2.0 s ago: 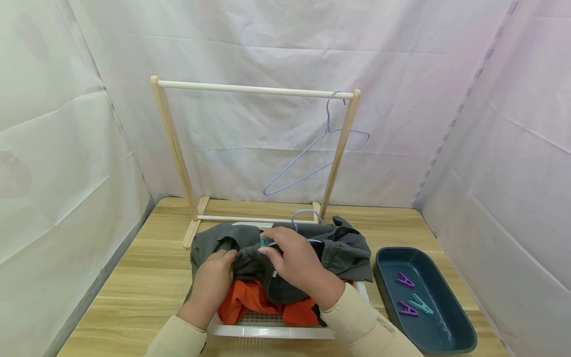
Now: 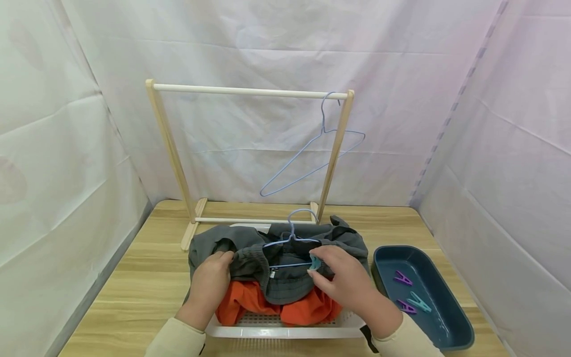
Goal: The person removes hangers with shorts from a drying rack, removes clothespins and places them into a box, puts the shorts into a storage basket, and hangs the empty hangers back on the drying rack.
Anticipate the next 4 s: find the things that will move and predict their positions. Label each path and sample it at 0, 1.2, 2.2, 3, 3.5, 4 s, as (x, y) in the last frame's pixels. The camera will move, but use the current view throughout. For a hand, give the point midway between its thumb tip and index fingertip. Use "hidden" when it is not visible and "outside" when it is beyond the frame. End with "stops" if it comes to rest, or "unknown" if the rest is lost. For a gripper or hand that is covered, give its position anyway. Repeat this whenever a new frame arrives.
teal clothespin: (315, 263) (369, 258) (392, 263) hidden hidden hidden
right hand: (310, 266) (365, 256) (387, 265) (391, 271) (390, 275) (388, 278)

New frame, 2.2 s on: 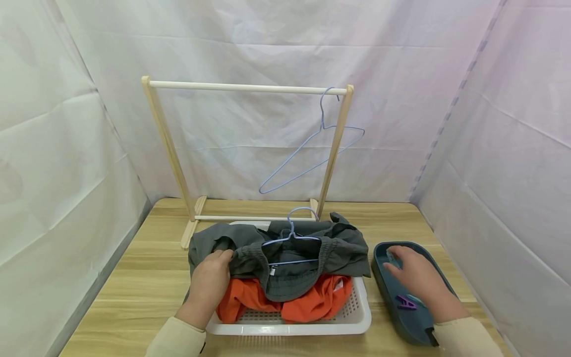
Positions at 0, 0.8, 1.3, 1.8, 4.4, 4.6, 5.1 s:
teal clothespin: (393, 260) hidden hidden hidden hidden (396, 287) (396, 287)
right hand: (388, 262) (391, 268) (390, 272) (388, 274) (392, 279) (395, 276) (395, 263)

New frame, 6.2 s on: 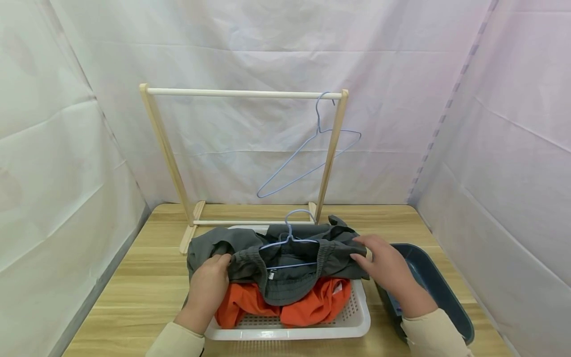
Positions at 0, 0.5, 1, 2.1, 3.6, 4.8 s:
light blue wire hanger: (290, 250) (290, 250) (290, 250) (291, 251) (297, 254) (319, 247)
left hand: (225, 265) (225, 265) (225, 265) (228, 264) (252, 262) (231, 247)
right hand: (355, 251) (334, 250) (322, 248) (316, 250) (325, 253) (346, 249)

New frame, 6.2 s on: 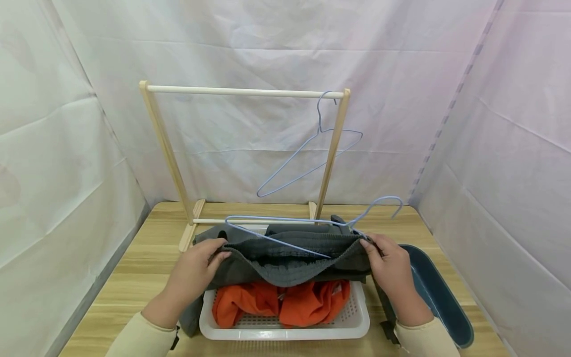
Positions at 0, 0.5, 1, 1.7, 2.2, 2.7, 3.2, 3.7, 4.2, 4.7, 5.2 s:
light blue wire hanger: (337, 238) (335, 237) (328, 238) (320, 242) (314, 243) (310, 246) (308, 248) (306, 251) (303, 250) (296, 249) (277, 246)
dark gray shorts: (284, 258) (282, 261) (279, 265) (275, 267) stops
left hand: (227, 252) (234, 270) (240, 288) (241, 307) (239, 311) (243, 290) (235, 255) (239, 256) (228, 257) (216, 253) (200, 248)
right hand: (363, 243) (359, 241) (353, 241) (345, 243) (340, 243) (336, 246) (334, 249) (331, 250) stops

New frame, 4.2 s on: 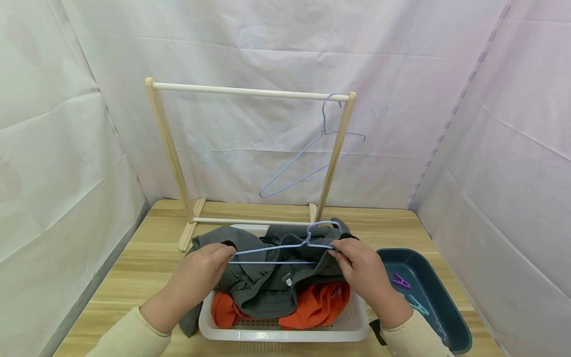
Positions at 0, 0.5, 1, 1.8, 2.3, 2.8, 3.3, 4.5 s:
light blue wire hanger: (305, 252) (297, 251) (279, 247) (259, 243) (244, 239) (230, 223) (229, 221) (228, 214)
left hand: (230, 257) (218, 253) (202, 248) (184, 244) (168, 240) (156, 242) (156, 242) (157, 237)
right hand: (331, 254) (327, 253) (329, 251) (331, 251) (334, 251) (324, 265) (297, 272) (266, 289)

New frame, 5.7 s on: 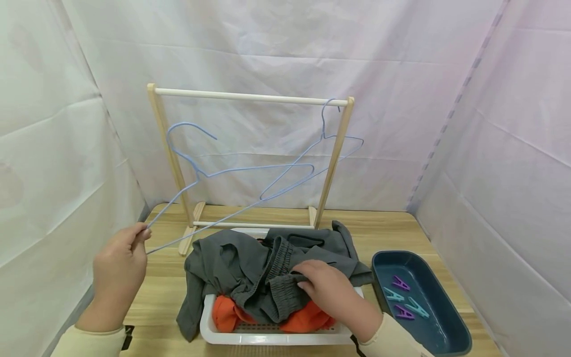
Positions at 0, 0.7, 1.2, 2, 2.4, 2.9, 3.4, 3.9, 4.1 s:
light blue wire hanger: (212, 195) (196, 181) (193, 179) (187, 175) (186, 172) (188, 163) (193, 152) (192, 147) (193, 144)
left hand: (141, 229) (131, 224) (127, 222) (121, 218) (121, 212) (126, 201) (132, 186) (130, 176) (130, 173)
right hand: (296, 281) (347, 280) (357, 288) (360, 306) (358, 311) stops

